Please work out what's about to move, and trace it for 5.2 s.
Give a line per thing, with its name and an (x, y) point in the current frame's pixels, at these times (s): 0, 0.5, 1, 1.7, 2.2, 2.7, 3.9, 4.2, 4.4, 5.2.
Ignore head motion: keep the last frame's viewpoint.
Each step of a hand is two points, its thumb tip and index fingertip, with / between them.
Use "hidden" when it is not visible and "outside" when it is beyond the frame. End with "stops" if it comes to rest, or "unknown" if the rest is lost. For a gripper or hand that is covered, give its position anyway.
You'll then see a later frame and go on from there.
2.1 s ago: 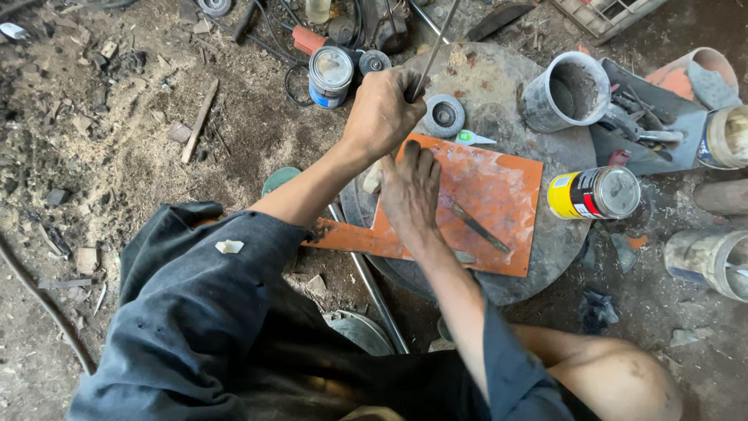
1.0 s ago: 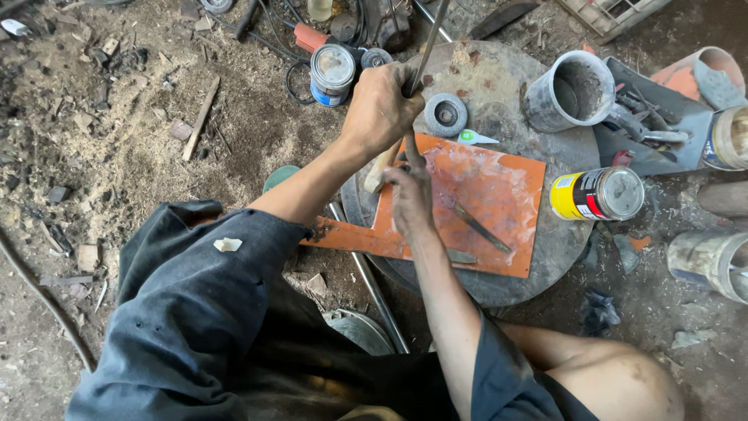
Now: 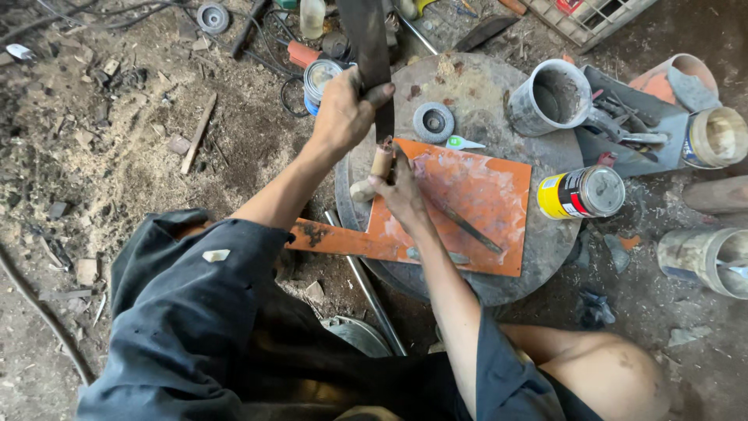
machete with curved wooden handle: (376, 72) (410, 69) (409, 80) (417, 80) (425, 65) (433, 66) (382, 47) (385, 50) (388, 52) (433, 70)
left hand: (391, 88)/(386, 82) (428, 29)/(422, 25) (439, 32)/(428, 41) (453, 40)/(441, 41) (456, 45)/(442, 41) (449, 70)/(438, 43) outside/(410, 23) outside/(414, 27) outside/(418, 27) (436, 22)/(450, 26)
right hand: (370, 179)/(391, 139) (379, 201)/(394, 186) (380, 217)/(426, 175) (379, 219)/(422, 187) (390, 212)/(445, 169) (394, 209)/(438, 165) (400, 232)/(455, 182) (398, 234)/(452, 175) (391, 233)/(443, 178) (411, 240)/(407, 187)

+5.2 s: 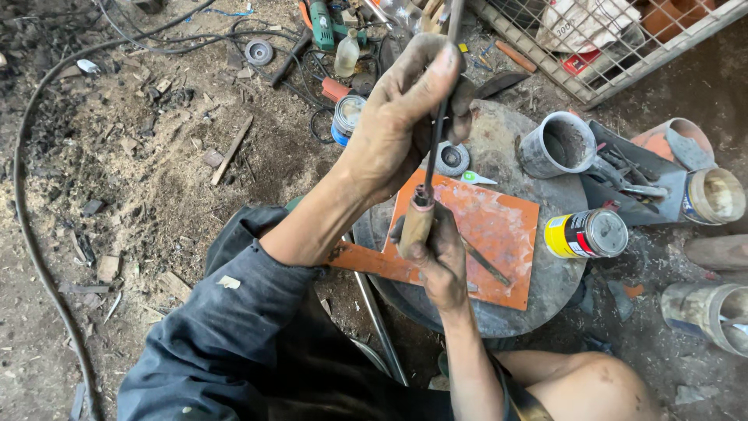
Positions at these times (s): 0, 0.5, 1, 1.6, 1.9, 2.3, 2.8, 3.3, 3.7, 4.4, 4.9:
machete with curved wooden handle: (443, 99) (445, 100) (451, 101) (458, 97) (437, 98) (385, 103) (389, 110) (397, 118) (404, 125) stops
thin spatula stick: (482, 261) (482, 261) (482, 261) (482, 261) (482, 261) (482, 261) (482, 261) (464, 247) (460, 230) (437, 232) (435, 197)
left hand: (447, 59)/(459, 65) (449, 80)/(444, 31) (459, 103)/(449, 83) (462, 126)/(462, 84) (441, 133)/(443, 120) (404, 130)/(401, 133) (407, 141)/(400, 145) (414, 142)/(409, 144) stops
right hand: (414, 246)/(414, 203) (454, 231)/(434, 184) (414, 230)/(438, 188) (396, 200)/(434, 167) (388, 185)/(415, 160) (371, 186)/(391, 155) (417, 206)/(434, 175) (468, 261)/(479, 254) (469, 243)/(468, 230) (446, 243)/(438, 233) (451, 215)/(450, 202)

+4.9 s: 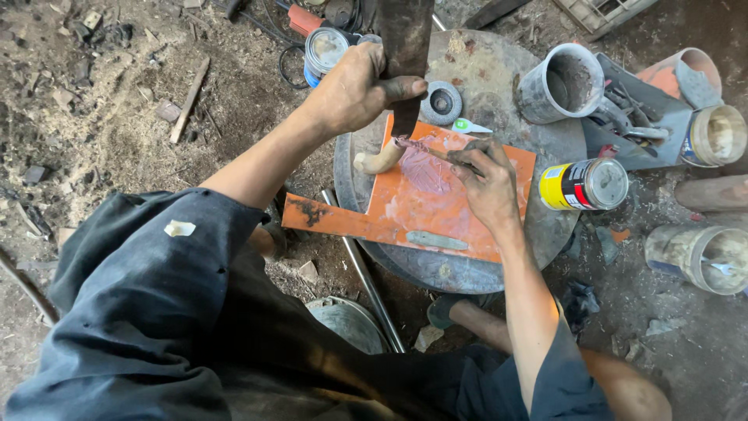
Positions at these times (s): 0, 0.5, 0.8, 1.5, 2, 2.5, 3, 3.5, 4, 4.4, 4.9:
machete with curved wooden handle: (406, 64) (408, 63) (409, 65) (409, 68) (403, 70) (405, 70) (372, 66) (375, 65) (376, 69) stops
thin spatula stick: (442, 156) (441, 155) (456, 159) (477, 183) (455, 215) (462, 187) (414, 186) (399, 187) (413, 184) (422, 188) (417, 184)
left hand: (424, 87)/(411, 95) (424, 89)/(412, 96) (426, 89)/(409, 98) (426, 92)/(413, 101) (421, 93)/(412, 96) (423, 96)/(415, 90) (388, 83)/(368, 57) (392, 86)/(377, 55) (393, 91)/(384, 56) (393, 95)/(395, 48) (395, 99)/(399, 30)
right hand: (454, 171)/(453, 156) (457, 170)/(457, 163) (470, 174)/(467, 165) (483, 194)/(481, 179) (458, 232)/(456, 219) (462, 203)/(464, 185) (413, 202)/(409, 190) (392, 207)/(395, 191) (414, 208)/(415, 192) (430, 213)/(427, 198) (424, 209)/(423, 194)

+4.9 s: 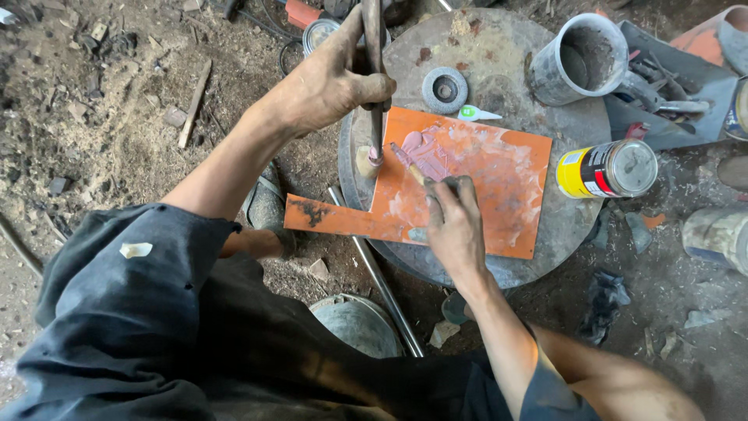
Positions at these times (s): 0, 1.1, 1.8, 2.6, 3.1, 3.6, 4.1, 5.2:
machete with curved wooden handle: (375, 61) (399, 42) (407, 34) (395, 13) outside outside outside (509, 26)
thin spatula stick: (421, 178) (422, 154) (464, 117) (478, 108) (486, 118) (509, 118) (532, 146) (504, 185)
left hand: (394, 90)/(395, 15) (407, 66)/outside (424, 61)/(414, 6) (409, 68)/(390, 17) (428, 14)/outside outside outside outside
right hand: (433, 202)/(432, 186) (417, 171)/(419, 163) (469, 135)/(466, 122) (471, 105)/(480, 74) (491, 136)/(489, 122) (502, 134)/(505, 131) (526, 168)/(529, 163) (502, 183)/(505, 173)

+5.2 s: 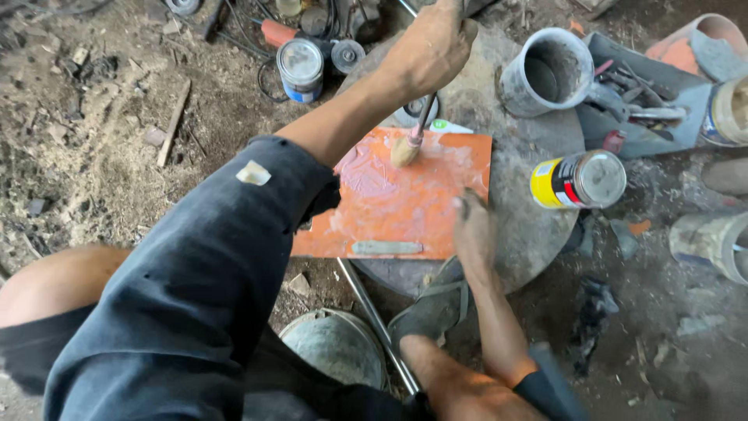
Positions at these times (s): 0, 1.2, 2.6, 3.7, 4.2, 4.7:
machete with curved wooden handle: (444, 53) (404, 46) (298, 30) (298, 30) (298, 29) outside
thin spatula stick: (460, 205) hidden (326, 113) (331, 130) (313, 137) (363, 156)
left hand: (466, 24)/(460, 6) (425, 17)/outside (304, 6)/outside (300, 26)/outside (304, 18)/outside (313, 20)/outside
right hand: (457, 203)/(461, 192) (393, 172)/(409, 140) (312, 151)/(328, 127) (350, 144)/(350, 131) (343, 154)/(342, 135) (380, 169)/(385, 151)

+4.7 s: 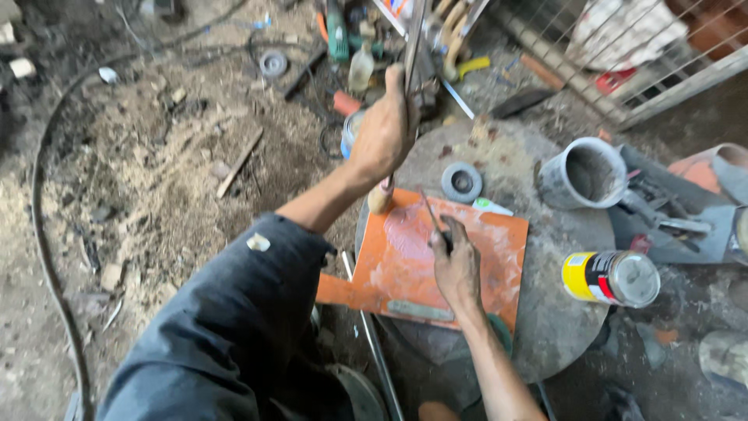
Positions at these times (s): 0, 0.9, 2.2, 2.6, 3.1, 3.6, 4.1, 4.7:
machete with curved wooden handle: (406, 94) (436, 89) (460, 98) (452, 95) (477, 74) (467, 80) (468, 82) (435, 89)
thin spatula stick: (436, 225) (485, 259) stops
left hand: (408, 108)/(381, 63) (433, 132)/(417, 80) (390, 197)/(382, 176) (302, 287)/(298, 266) (311, 253)/(305, 217) (334, 214)/(324, 155) (448, 170)/(452, 85) (440, 123)/(434, 94)
right hand: (438, 236)/(443, 220) (383, 197)/(395, 186) (451, 41)/(442, 47) (440, 43)/(438, 46) (470, 44)/(466, 32) (451, 68)/(452, 52) (453, 53)/(469, 26) (391, 222)/(410, 180)

